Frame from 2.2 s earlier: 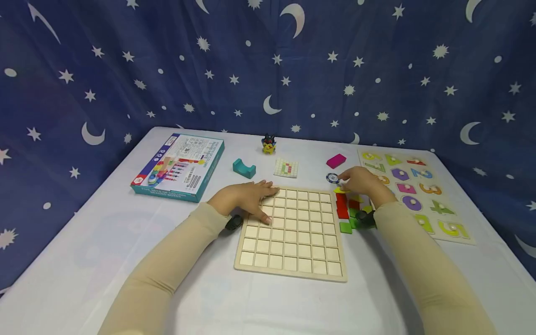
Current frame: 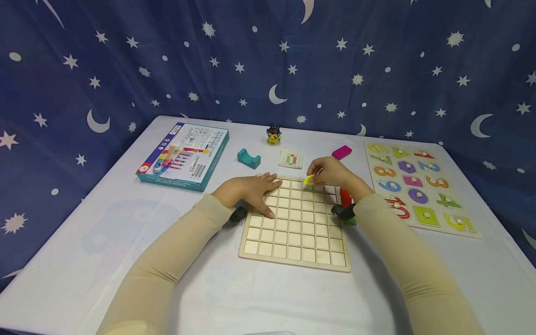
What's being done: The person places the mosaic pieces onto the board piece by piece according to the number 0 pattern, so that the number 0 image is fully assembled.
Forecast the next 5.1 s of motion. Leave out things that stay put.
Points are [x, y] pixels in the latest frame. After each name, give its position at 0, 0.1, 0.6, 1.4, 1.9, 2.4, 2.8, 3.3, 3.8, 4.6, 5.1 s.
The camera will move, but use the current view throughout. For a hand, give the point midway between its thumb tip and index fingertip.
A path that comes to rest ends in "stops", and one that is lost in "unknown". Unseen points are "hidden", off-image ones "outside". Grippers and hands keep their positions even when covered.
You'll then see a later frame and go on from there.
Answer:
yellow quarter-circle mosaic piece: [309, 181] [306, 181] [285, 189] stops
yellow quarter-circle mosaic piece: hidden hidden [361, 190] [361, 190] [361, 190] [361, 190] [361, 190] [361, 190] [361, 191] [336, 178] [310, 190]
right hand: [308, 179] [304, 180] [285, 188] [286, 190] [315, 179] [347, 180] [358, 187] [359, 191] [357, 193] [336, 179] [309, 188]

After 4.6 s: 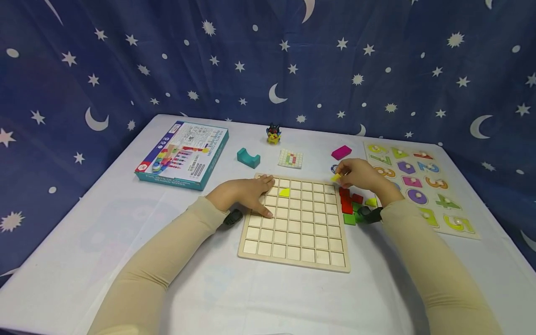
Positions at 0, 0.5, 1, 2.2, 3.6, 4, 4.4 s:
yellow quarter-circle mosaic piece: [336, 178] [310, 190] [308, 193] stops
red square mosaic piece: [357, 198] [357, 198] [357, 198] [357, 198] [357, 199] [353, 191] [331, 188]
right hand: [336, 179] [309, 188] [304, 194] [327, 189] [355, 198] [352, 189] [330, 184]

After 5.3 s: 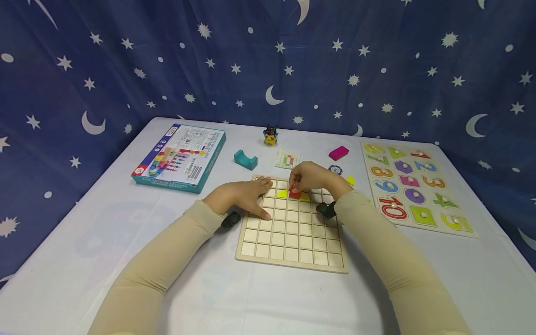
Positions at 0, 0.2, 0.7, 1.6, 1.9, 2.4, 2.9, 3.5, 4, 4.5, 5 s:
red square mosaic piece: [341, 193] [341, 193] [341, 193] [341, 193] [342, 193] [342, 191] [342, 190] [316, 193] [307, 203] stops
right hand: [292, 190] [290, 192] [295, 188] [340, 193] [339, 194] [340, 192] [340, 187] [315, 190] [304, 200] [303, 203] [316, 196]

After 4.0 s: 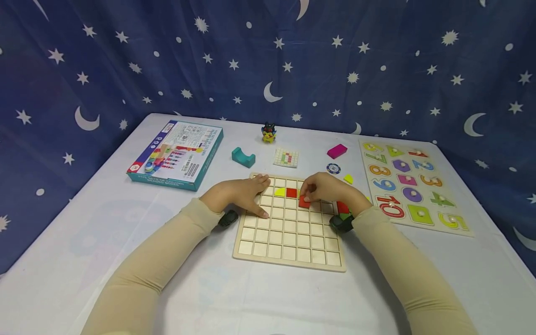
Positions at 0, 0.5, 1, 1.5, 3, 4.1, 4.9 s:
red square mosaic piece: [341, 200] [341, 200] [341, 200] [341, 200] [343, 199] [305, 212] [303, 215]
right hand: [302, 199] [301, 202] [315, 195] [336, 197] [342, 196] [304, 207] [301, 211]

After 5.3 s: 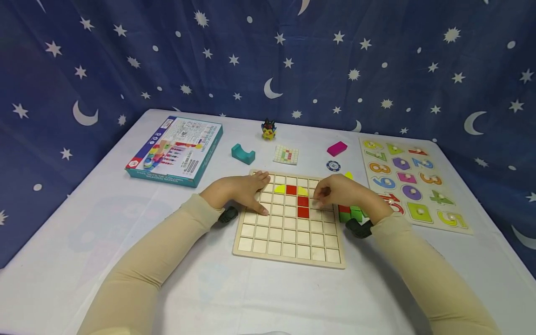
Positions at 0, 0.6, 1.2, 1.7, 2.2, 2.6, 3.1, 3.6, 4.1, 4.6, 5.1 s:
red square mosaic piece: [344, 208] [344, 208] [343, 205] [345, 206] [332, 211] [310, 218] [304, 224] stops
right hand: [315, 203] [340, 205] [341, 207] [344, 205] [331, 209] [310, 217] [302, 221] [304, 219] [335, 210] [355, 201] [360, 199]

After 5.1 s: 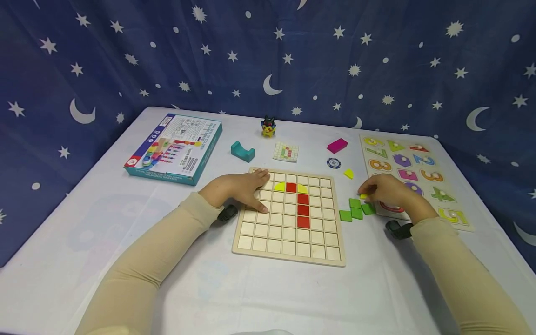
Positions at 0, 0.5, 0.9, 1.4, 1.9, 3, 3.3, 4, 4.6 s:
yellow quarter-circle mosaic piece: [365, 196] [362, 195] [364, 195] [365, 192] [348, 201] [326, 215] [319, 223] [303, 234] [302, 234]
right hand: [360, 197] [358, 196] [358, 198] [359, 196] [345, 202] [324, 217] [317, 223] [301, 235] [298, 235]

